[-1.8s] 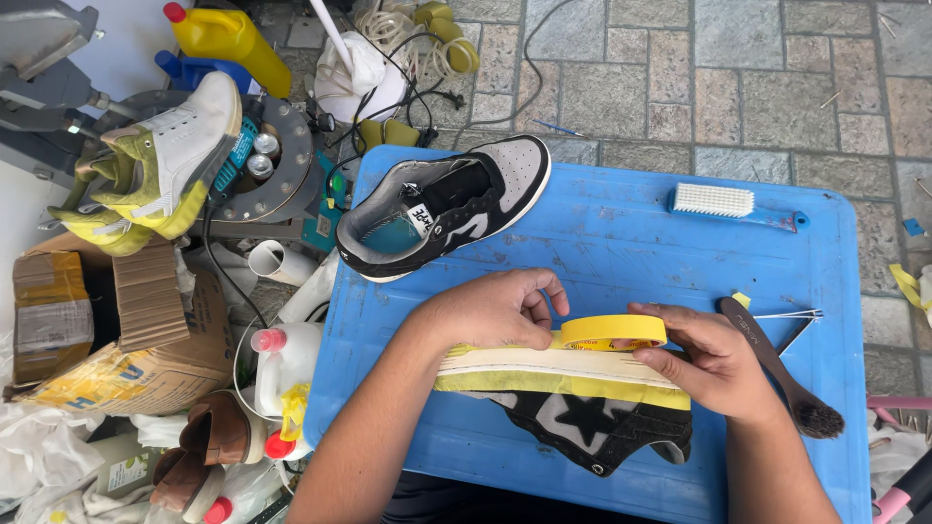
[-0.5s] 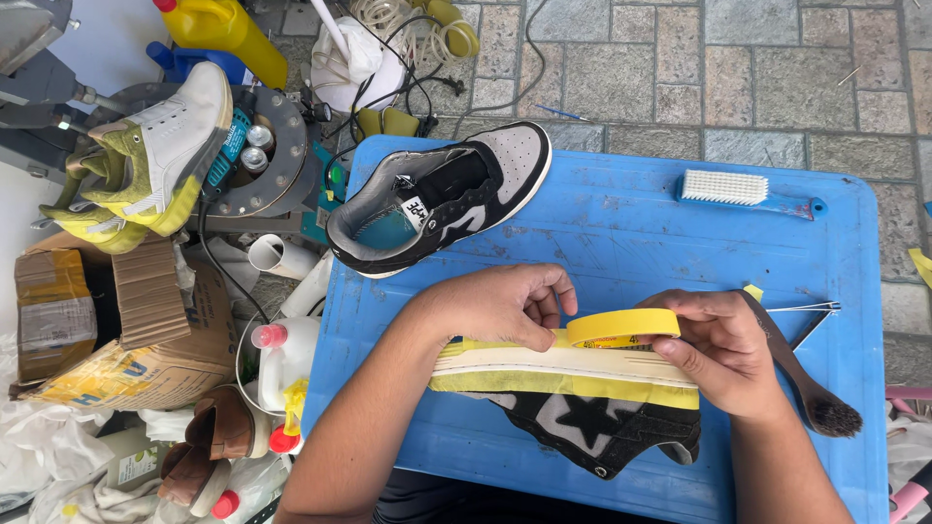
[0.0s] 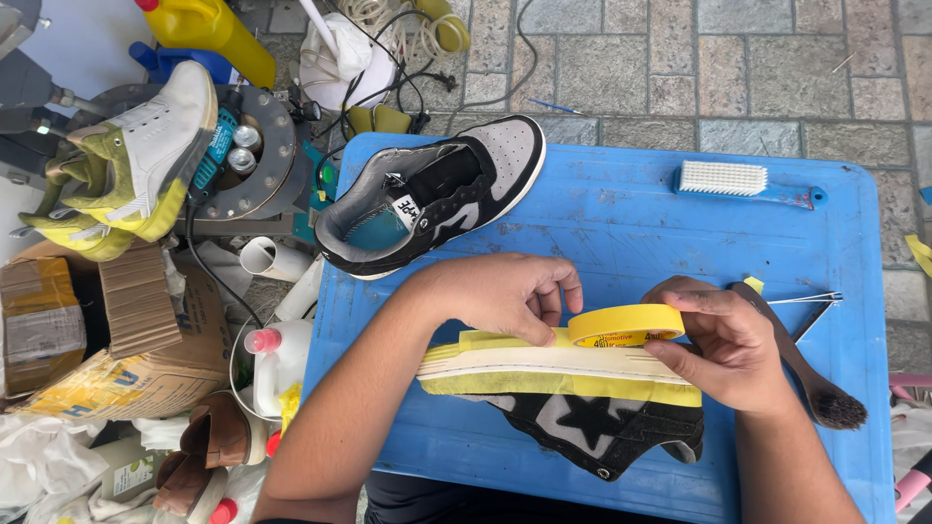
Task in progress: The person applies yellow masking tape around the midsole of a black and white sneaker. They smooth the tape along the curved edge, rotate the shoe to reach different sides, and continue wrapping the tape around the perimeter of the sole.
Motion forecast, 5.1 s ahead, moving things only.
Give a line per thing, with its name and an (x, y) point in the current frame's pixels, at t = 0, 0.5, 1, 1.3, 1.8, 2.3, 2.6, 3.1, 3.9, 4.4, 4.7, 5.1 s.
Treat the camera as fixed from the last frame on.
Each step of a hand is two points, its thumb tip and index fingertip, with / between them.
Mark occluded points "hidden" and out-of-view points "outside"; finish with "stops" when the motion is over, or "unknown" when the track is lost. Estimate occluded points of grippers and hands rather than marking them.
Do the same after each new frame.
yellow masking tape roll: (626, 325) (622, 326) (621, 329) (618, 332) (617, 332) (626, 329) (636, 325) (636, 329) (631, 328) (635, 323) (636, 323) (643, 314)
left hand: (547, 347)/(569, 311) (553, 349)/(573, 310) (552, 349)/(573, 307) (549, 356)/(570, 312) (552, 350)/(576, 319) (559, 354)/(576, 320) (559, 354)/(577, 319) (555, 355)/(578, 323) (567, 357)/(584, 327) (570, 345)/(578, 309) stops
right hand: (657, 352)/(669, 303) (659, 348)/(662, 302) (658, 349)/(659, 299) (654, 353)/(656, 304) (650, 349)/(651, 305) (668, 351)/(673, 294) (680, 343)/(681, 300) (677, 345)/(679, 306) (668, 345)/(667, 296) (671, 338)/(673, 291) (673, 340)/(678, 290) (676, 336)/(692, 278)

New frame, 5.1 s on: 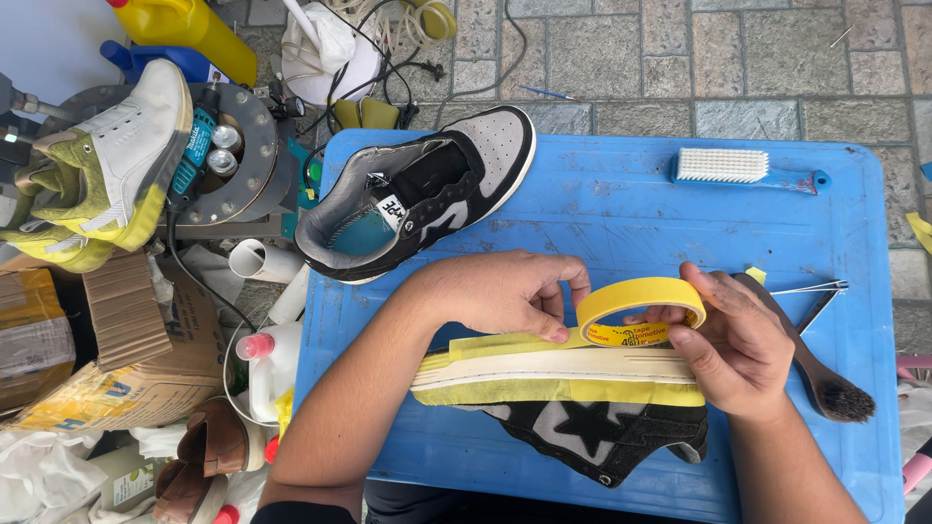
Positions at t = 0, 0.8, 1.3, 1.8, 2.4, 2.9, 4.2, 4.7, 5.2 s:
left hand: (566, 346)/(575, 310) (564, 349)/(570, 307) (561, 352)/(571, 307) (561, 354)/(575, 307) (554, 354)/(572, 312) (563, 350)/(577, 318) (562, 356)/(582, 316) (568, 349)/(563, 329) (568, 352)/(558, 336)
right hand: (675, 334)/(690, 273) (676, 329)/(693, 276) (676, 329)/(691, 279) (675, 329)/(687, 282) (677, 331)/(684, 284) (677, 330)/(682, 285) (680, 334)/(688, 292) stops

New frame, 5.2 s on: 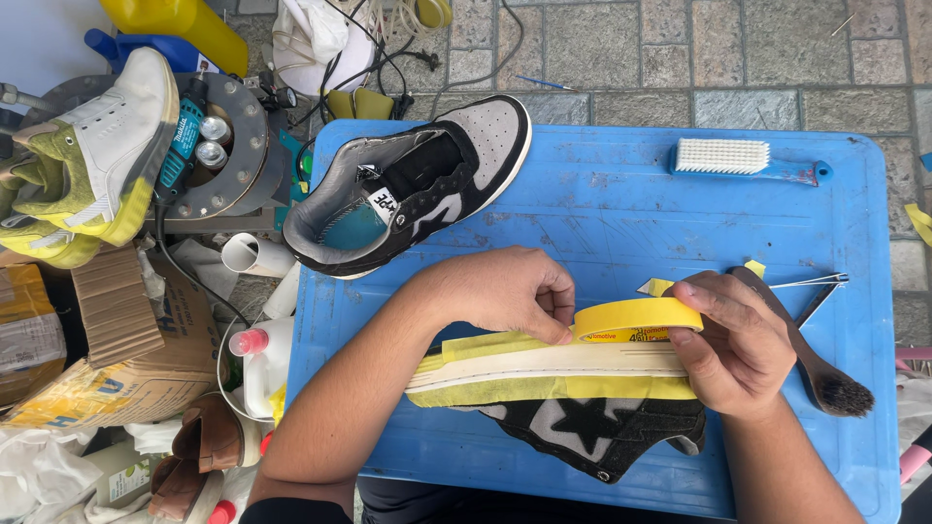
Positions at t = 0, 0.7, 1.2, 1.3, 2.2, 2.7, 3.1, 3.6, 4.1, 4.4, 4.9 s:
yellow masking tape roll: (638, 319) (639, 317) (635, 320) (637, 320) (641, 321) (638, 322) (650, 318) (653, 317) (677, 323) (682, 328) (682, 320)
left hand: (565, 347)/(555, 331) (563, 351)/(557, 323) (570, 345)/(567, 328) (567, 345)/(564, 329) (568, 350)/(563, 334) (568, 354)/(576, 328) (567, 349)/(572, 329) (567, 348)/(569, 333) stops
right hand: (678, 328)/(686, 287) (679, 323)/(686, 281) (669, 331)/(680, 287) (670, 333)/(680, 288) (672, 326)/(683, 288) (662, 327)/(676, 292) (686, 312)/(688, 282) (675, 329)/(720, 278) (722, 330)/(738, 299) (729, 324)/(742, 308) (720, 320)/(742, 284)

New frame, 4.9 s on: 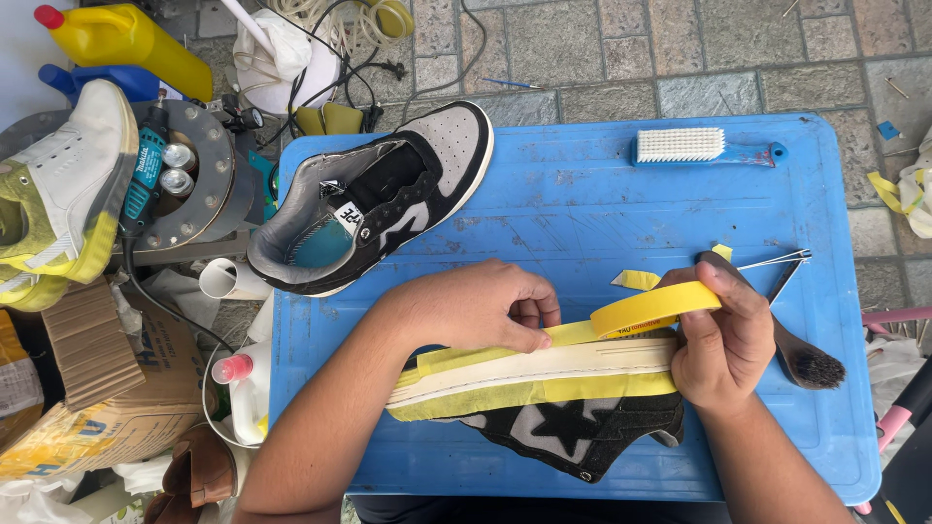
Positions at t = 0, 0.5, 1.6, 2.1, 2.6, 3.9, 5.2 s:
left hand: (544, 347)/(546, 334) (548, 335)/(543, 325) (545, 347)/(545, 334) (549, 353)/(540, 331) (547, 346)/(546, 330) (569, 341)/(561, 329) (568, 344)/(561, 330)
right hand: (690, 305)/(706, 268) (699, 314)/(708, 276) (674, 323)/(706, 287) (671, 323)/(701, 285) (668, 320)/(696, 291) (696, 322)/(710, 296) (699, 316)/(708, 293)

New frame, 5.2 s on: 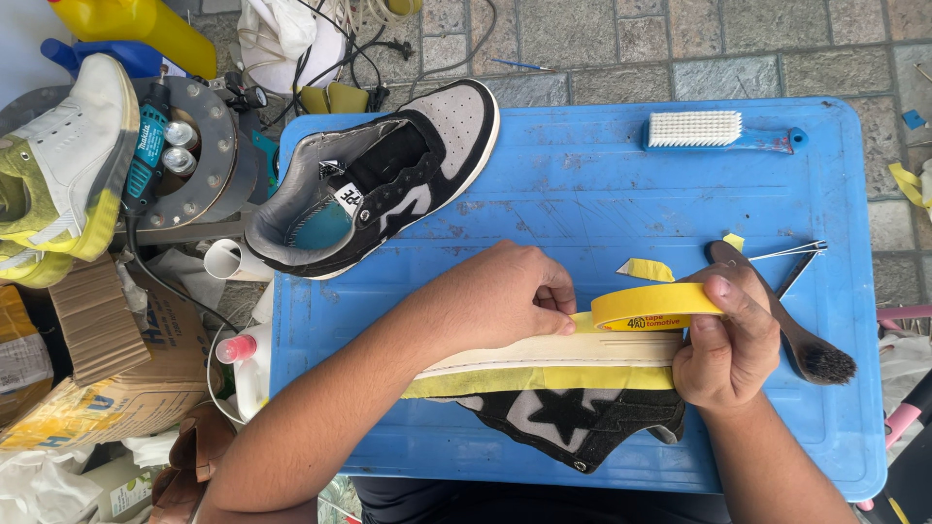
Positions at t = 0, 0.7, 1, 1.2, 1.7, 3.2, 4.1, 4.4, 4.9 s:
yellow masking tape roll: (657, 306) (657, 308) (659, 306) (661, 309) (663, 306) (673, 309) (671, 318) (675, 318) (680, 318)
left hand: (570, 331)/(563, 317) (568, 333)/(560, 321) (567, 334)/(565, 320) (577, 332)/(570, 321) (579, 331)/(568, 319) (584, 331)/(579, 315) (584, 333)/(576, 322) (593, 332)/(580, 321) (595, 334)/(580, 321)
right hand: (706, 306)/(716, 282) (711, 303)/(712, 286) (709, 304)/(714, 281) (718, 308)/(718, 284) (718, 307)/(718, 284) (667, 325)/(741, 263) (701, 333)/(717, 289) (707, 333)/(723, 287) (716, 328)/(735, 286)

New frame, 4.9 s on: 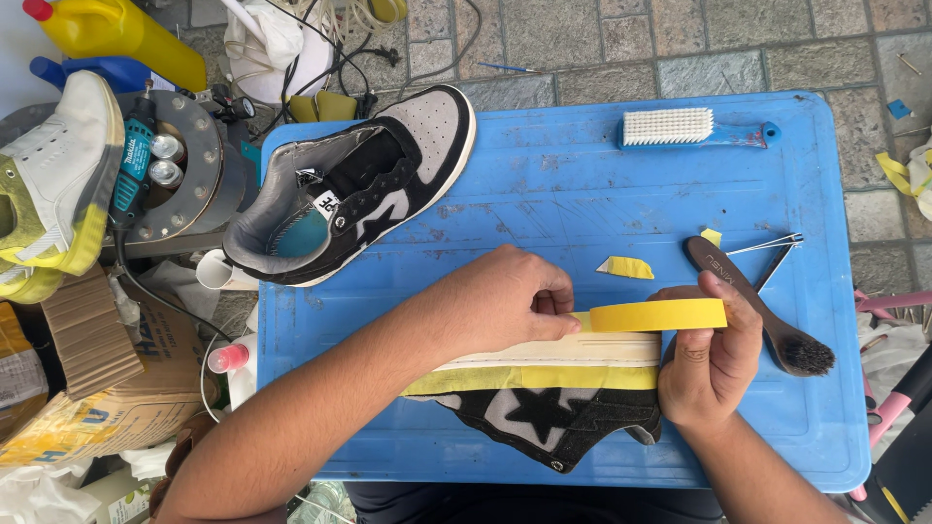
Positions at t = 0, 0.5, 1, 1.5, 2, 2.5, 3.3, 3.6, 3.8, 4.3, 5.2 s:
yellow masking tape roll: (657, 314) (666, 308) (670, 313) (670, 312) (675, 325) (678, 324) (678, 325) (680, 324) (680, 324) (685, 323) (691, 334)
left hand: (572, 333)/(559, 320) (575, 329)/(564, 317) (574, 331)/(561, 319) (578, 331)/(564, 319) (579, 332)/(568, 324) (586, 333)/(572, 319) (593, 338)/(576, 318) (599, 334)/(576, 321) (599, 336)/(574, 320) (515, 320)/(506, 293) (496, 356)/(494, 341)
right hand: (692, 323)/(708, 280) (705, 319)/(719, 279) (705, 317)/(720, 281) (712, 319)/(724, 276) (713, 325)/(730, 289) (715, 322)/(728, 291) (716, 325)/(731, 293) (719, 326)/(734, 294) (720, 328)/(735, 293) (709, 320)/(741, 296) (707, 341)/(760, 303)

